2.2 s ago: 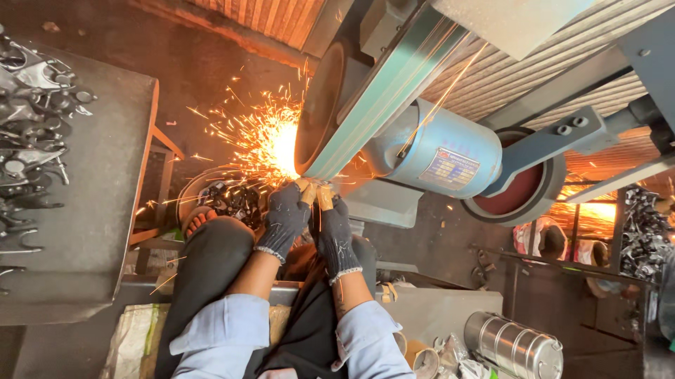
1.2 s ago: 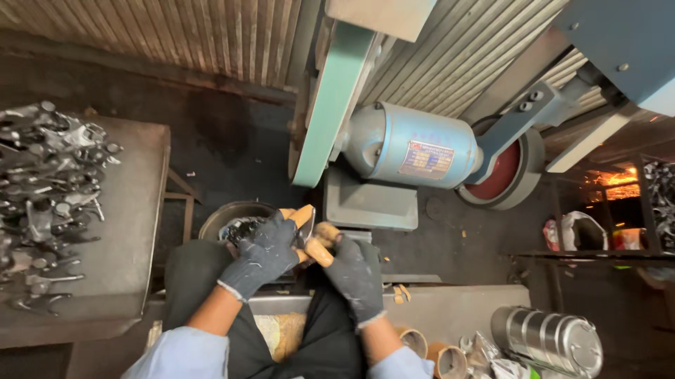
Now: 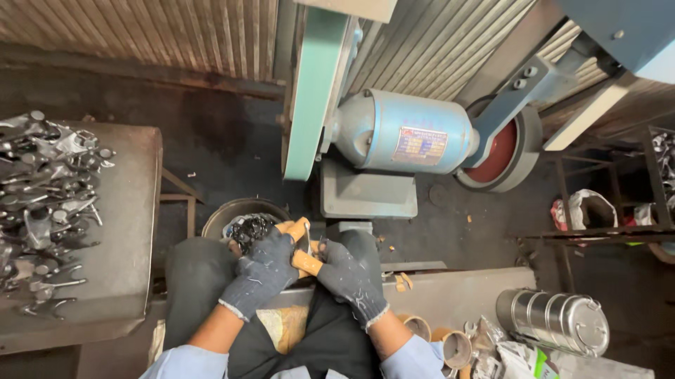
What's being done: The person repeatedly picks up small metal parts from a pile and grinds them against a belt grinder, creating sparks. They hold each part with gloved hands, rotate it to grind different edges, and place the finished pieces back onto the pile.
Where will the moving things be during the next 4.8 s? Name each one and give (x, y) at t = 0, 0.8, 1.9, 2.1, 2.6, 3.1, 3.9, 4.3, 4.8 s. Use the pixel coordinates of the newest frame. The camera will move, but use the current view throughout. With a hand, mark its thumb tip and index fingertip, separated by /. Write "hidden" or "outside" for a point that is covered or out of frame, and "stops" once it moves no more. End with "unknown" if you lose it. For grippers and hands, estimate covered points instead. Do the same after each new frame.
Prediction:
small forked metal part: (306, 242) (312, 249) (303, 258) (302, 247) (296, 191) (299, 214) (302, 252) (308, 261) (306, 293)
left hand: (306, 270)/(297, 231) (320, 288)/(322, 248) (317, 285)/(319, 259) (317, 271)/(318, 250) (299, 194)/(307, 192) (302, 230)/(296, 203) (299, 273)/(278, 243) (309, 296)/(287, 261) (312, 321)/(303, 257)
right hand: (297, 258)/(295, 260) (304, 257)/(296, 231) (300, 303)/(297, 251) (310, 254)/(298, 239) (289, 205)/(288, 198) (293, 223)/(292, 196) (302, 262)/(291, 255) (311, 277)/(290, 268) (317, 289)/(293, 304)

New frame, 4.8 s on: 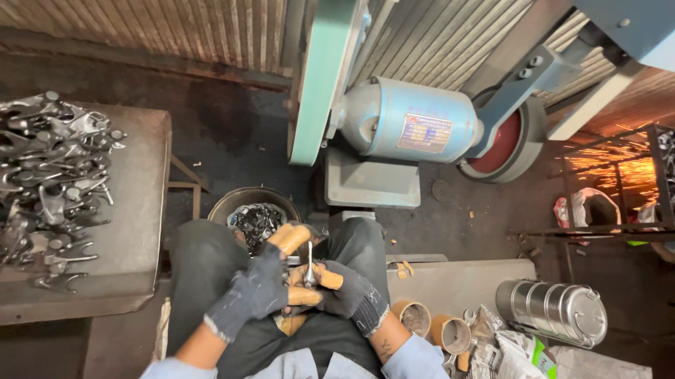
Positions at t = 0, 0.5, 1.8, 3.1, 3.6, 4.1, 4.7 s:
small forked metal part: (309, 270) (314, 265) (308, 199) (254, 200) hidden hidden hidden
small forked metal part: hidden hidden hidden hidden (259, 218) (295, 176) (304, 192)
left hand: (314, 297)/(306, 234) (327, 287)/(323, 247) (315, 218)/(318, 189) (141, 228)/(139, 225) (253, 231)/(253, 222) (290, 186)/(288, 184) (297, 209)/(303, 203)
right hand: (319, 266)/(296, 280) (320, 270)/(314, 260) (312, 195)/(306, 191) (304, 205)/(308, 193) (276, 231)/(275, 218) (302, 181)/(289, 180) (313, 196)/(300, 185)

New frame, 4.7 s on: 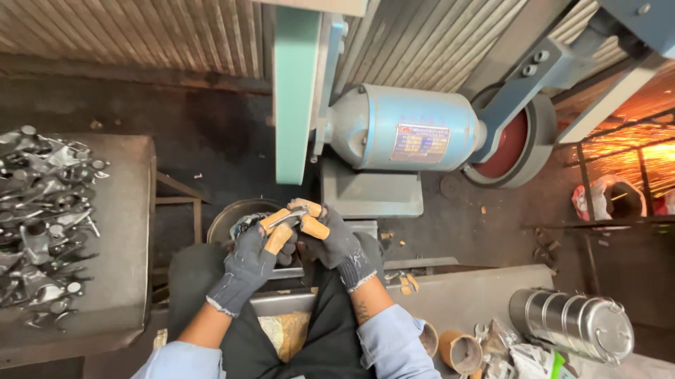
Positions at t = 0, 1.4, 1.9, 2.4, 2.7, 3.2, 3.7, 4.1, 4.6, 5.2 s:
small forked metal part: (292, 215) (307, 189) (295, 187) (313, 222) (290, 192) (293, 194) (301, 194) (286, 196) (295, 192) (306, 193)
left hand: (286, 233)/(293, 225) (305, 195)/(306, 195) (291, 192)/(292, 193) (300, 237)/(292, 233) (281, 209)/(280, 200) (291, 209)/(279, 211) (298, 211)/(313, 206) (287, 209)/(287, 204) (292, 198)/(291, 195) (302, 206)/(299, 201)
right hand: (300, 220)/(288, 208) (317, 192)/(314, 198) (299, 188)/(295, 190) (301, 222)/(315, 199) (289, 201)/(294, 196) (299, 190)/(283, 191) (289, 198)/(288, 201) (288, 199)/(286, 197) (299, 197)/(297, 192) (309, 197)/(306, 194)

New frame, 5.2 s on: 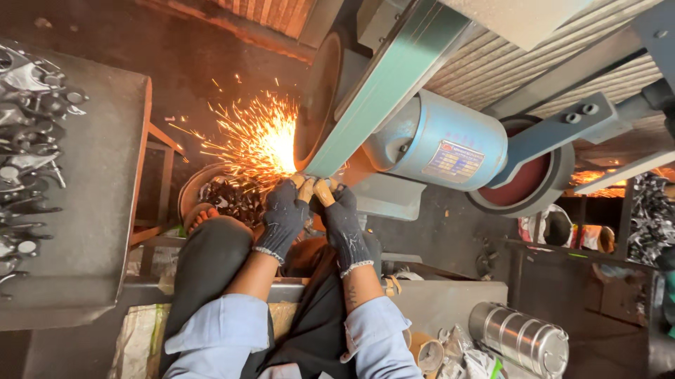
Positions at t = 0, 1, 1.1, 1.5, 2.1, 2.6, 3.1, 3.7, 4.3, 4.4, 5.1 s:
small forked metal part: (314, 179) (313, 225) (312, 222) (305, 182) (311, 219) (311, 250) (304, 183) (311, 216) (319, 179) (324, 184) hidden
left hand: (305, 191)/(302, 185) (311, 250)/(314, 207) (313, 250)/(313, 211) (307, 188)/(314, 188) (304, 245)/(311, 204) (318, 276)/(319, 230) (301, 188)/(306, 189) (322, 253)/(328, 211) (313, 186)/(304, 188) (320, 197)/(316, 189) (53, 228)/(11, 214)
right hand: (320, 186)/(315, 181) (319, 247)/(329, 229) (318, 244)/(325, 224) (294, 201)/(292, 185) (301, 241)/(305, 213) (318, 258)/(309, 240) (299, 190)/(294, 187) (319, 215)/(303, 215) (325, 185)/(318, 182) (336, 193)/(332, 185) (329, 210)/(321, 199)

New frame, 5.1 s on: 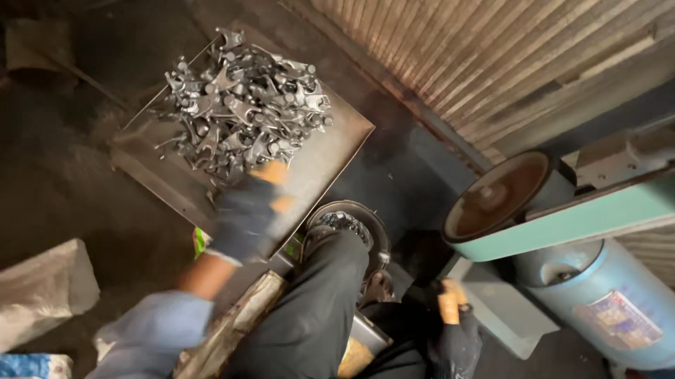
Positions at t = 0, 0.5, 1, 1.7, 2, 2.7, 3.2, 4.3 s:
small forked metal part: hidden (341, 261) (424, 277) (445, 262) (435, 251) (450, 269) (457, 268) (434, 256)
left hand: (281, 195)/(267, 175) (326, 247)/(317, 238) (415, 283)/(415, 282) (440, 263)/(432, 260) (429, 253)/(425, 247) (446, 275)/(442, 269) (448, 271)/(444, 268) (419, 265)/(408, 257)
right hand: (452, 293)/(447, 279) (362, 299)/(356, 280) (428, 288)/(410, 276) (451, 267)/(441, 263) (439, 257)/(434, 267) (457, 291)/(452, 283) (465, 281)/(452, 270) (447, 262)/(434, 250)

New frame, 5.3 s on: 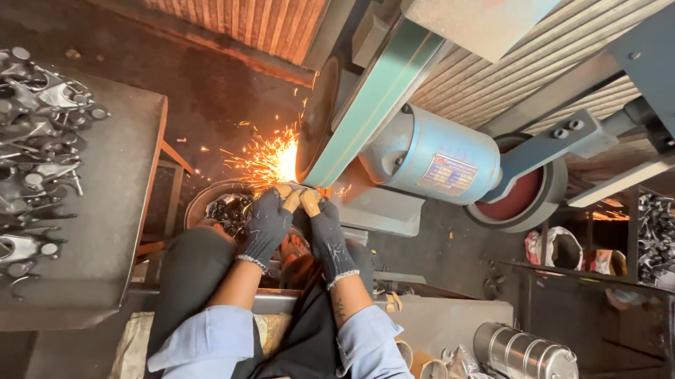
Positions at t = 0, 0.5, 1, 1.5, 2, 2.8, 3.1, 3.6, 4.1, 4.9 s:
small forked metal part: (299, 188) (307, 189) (313, 192) (318, 195) (310, 242) (304, 201) (314, 243) (311, 259) (303, 265) (303, 198)
left hand: (295, 196)/(296, 189) (300, 201)/(300, 192) (310, 200)/(307, 196) (314, 203)/(308, 199) (307, 267)/(312, 215) (314, 216)/(319, 207) (306, 264)/(320, 236) (299, 275)/(310, 235) (316, 292)/(313, 242) (304, 217)/(308, 211)
right hand: (306, 194)/(297, 193) (313, 191)/(306, 194) (321, 201)/(313, 198) (327, 204)/(317, 198) (322, 253)/(332, 232) (308, 206)/(296, 197) (320, 283)/(325, 215) (294, 285)/(314, 249) (317, 279)/(312, 248) (298, 206)/(291, 197)

